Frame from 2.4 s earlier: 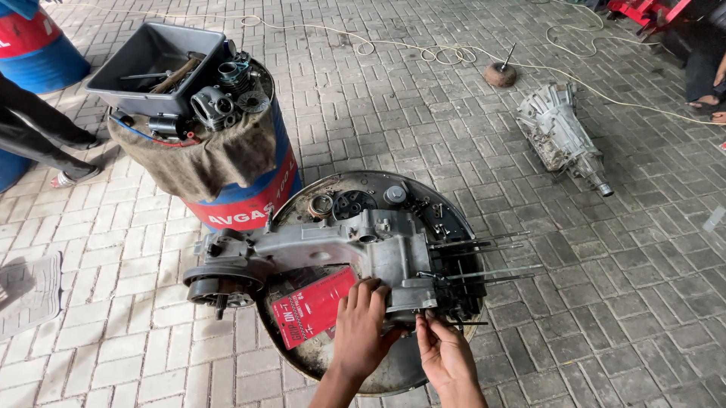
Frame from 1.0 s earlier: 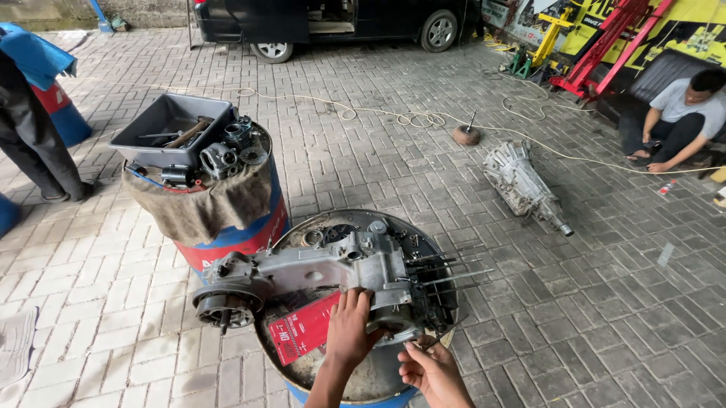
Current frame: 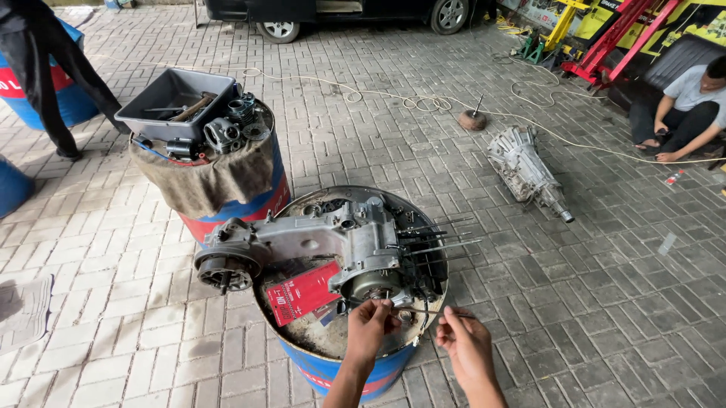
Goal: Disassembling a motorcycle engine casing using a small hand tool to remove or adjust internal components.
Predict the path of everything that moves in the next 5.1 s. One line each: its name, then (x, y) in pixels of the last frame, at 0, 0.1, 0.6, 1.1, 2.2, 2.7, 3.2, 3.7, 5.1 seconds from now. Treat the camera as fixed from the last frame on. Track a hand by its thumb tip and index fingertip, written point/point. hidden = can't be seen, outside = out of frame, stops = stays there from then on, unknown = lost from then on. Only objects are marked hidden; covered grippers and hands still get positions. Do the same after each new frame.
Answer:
L-shaped hex key: (417, 311) (424, 301) (425, 287) (422, 288) (427, 276) (424, 287) (421, 296) (422, 293) (428, 277)
left hand: (388, 300)/(392, 310) (396, 292)/(396, 303) (394, 281)/(398, 291) (395, 278)/(399, 289) (392, 282)/(395, 282) (394, 277)/(396, 290) (395, 279)/(397, 290) (396, 277)/(400, 291) (391, 282)/(401, 287)
right hand: (446, 315)/(444, 316) (461, 302)/(459, 303) (452, 284)/(449, 287) (447, 287)/(446, 287) (448, 267)/(443, 272) (452, 287)/(449, 288) (445, 291)/(442, 293) (443, 294)/(438, 296) (450, 273)/(444, 272)

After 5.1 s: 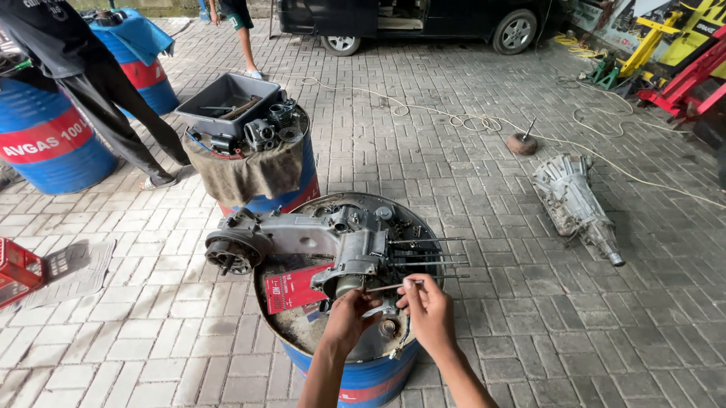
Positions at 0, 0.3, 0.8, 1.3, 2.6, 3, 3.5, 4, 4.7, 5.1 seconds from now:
L-shaped hex key: (391, 287) (398, 304) (393, 305) (394, 304) (396, 300) (396, 300) (396, 300) (397, 299) (395, 307) (391, 304)
right hand: (406, 285)/(402, 283) (426, 314)/(420, 313) (422, 312)/(416, 312) (425, 312)/(418, 313) (428, 305)/(422, 306) (429, 304)/(422, 307) (427, 305)/(422, 306) (421, 310)/(415, 308) (411, 317)/(402, 315) (413, 316)/(401, 314)

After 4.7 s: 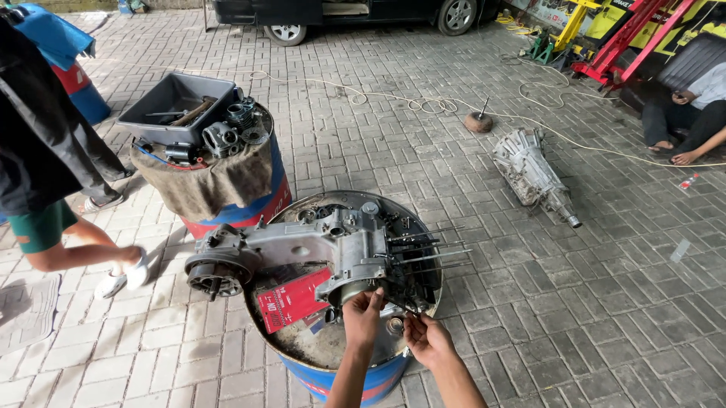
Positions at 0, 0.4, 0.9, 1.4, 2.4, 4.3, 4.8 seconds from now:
L-shaped hex key: (406, 308) (403, 306) (402, 308) (402, 307) (410, 293) hidden (357, 300)
right hand: (420, 314)/(411, 314) (422, 313)/(410, 313) (421, 314)/(411, 315) (422, 312)/(412, 313) (440, 283)/(433, 286) (318, 302)/(325, 304) (327, 330)/(337, 301)

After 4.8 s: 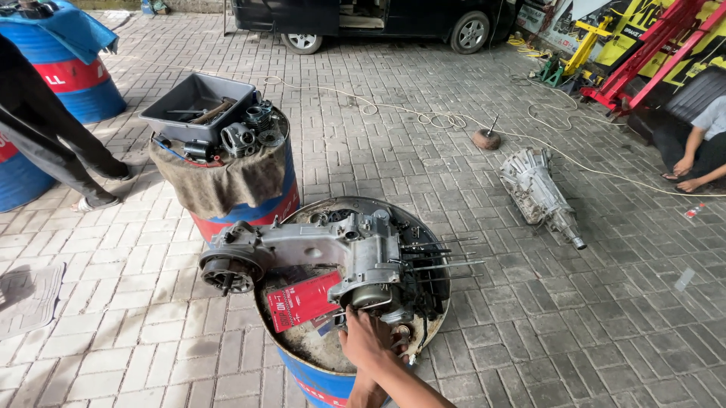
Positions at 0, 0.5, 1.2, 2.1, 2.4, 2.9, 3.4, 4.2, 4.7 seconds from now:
L-shaped hex key: (370, 306) (368, 306) (358, 311) (399, 335) (402, 341) (427, 317) (422, 312) (425, 309) (424, 301)
right hand: (339, 333)/(350, 305) (340, 310)/(344, 317) (352, 307)/(354, 312) (403, 336)/(399, 331) (400, 352)/(409, 350) (438, 322)/(438, 327) (435, 318)/(435, 323) (437, 313)/(438, 312) (445, 296)/(445, 295)

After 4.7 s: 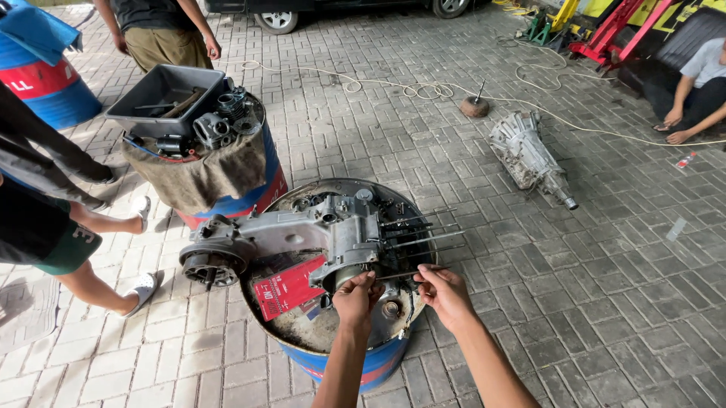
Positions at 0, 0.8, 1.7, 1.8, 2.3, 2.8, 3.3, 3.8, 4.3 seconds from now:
L-shaped hex key: (399, 275) (406, 273) (411, 277) (411, 276) (403, 281) (382, 254) (368, 258) (347, 275) (327, 293)
left hand: (372, 273)/(371, 276) (351, 279)/(358, 280) (357, 285)/(343, 253) (358, 284)/(344, 253) (358, 284)/(345, 253) (357, 286)/(344, 253) (357, 284)/(344, 253) (347, 297)/(339, 247) (316, 292)/(319, 298)
right hand: (418, 268)/(419, 268) (375, 278)/(376, 281) (369, 275)/(376, 280) (370, 275)/(376, 280) (371, 274)/(374, 277) (368, 274)/(370, 275) (368, 276)/(369, 276) (354, 294)/(362, 266) (356, 311)/(356, 272)

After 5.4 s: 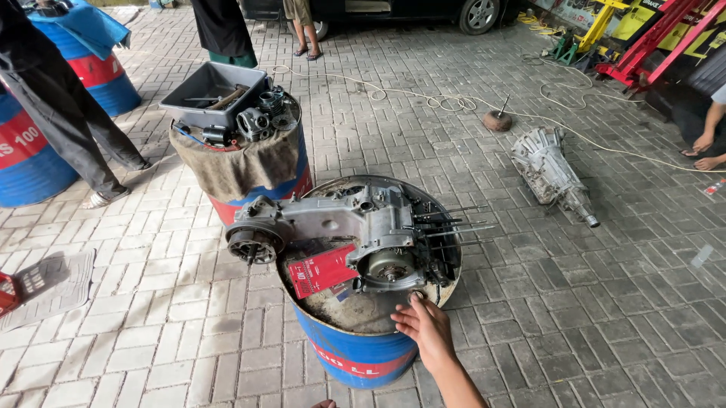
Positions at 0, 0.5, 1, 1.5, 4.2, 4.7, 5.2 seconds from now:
L-shaped hex key: hidden (452, 371) (443, 300) (442, 273) (358, 264) (434, 331) (422, 305)
left hand: (336, 381)/(336, 385) (409, 344)/(410, 350) (406, 280)/(409, 287) (412, 265)/(407, 258) unknown
right hand: (412, 297)/(407, 302) (410, 358)/(406, 350) (469, 317)/(465, 313) (470, 278)/(468, 279) (387, 257)/(377, 264) (423, 331)/(417, 346) (424, 317)/(424, 327)

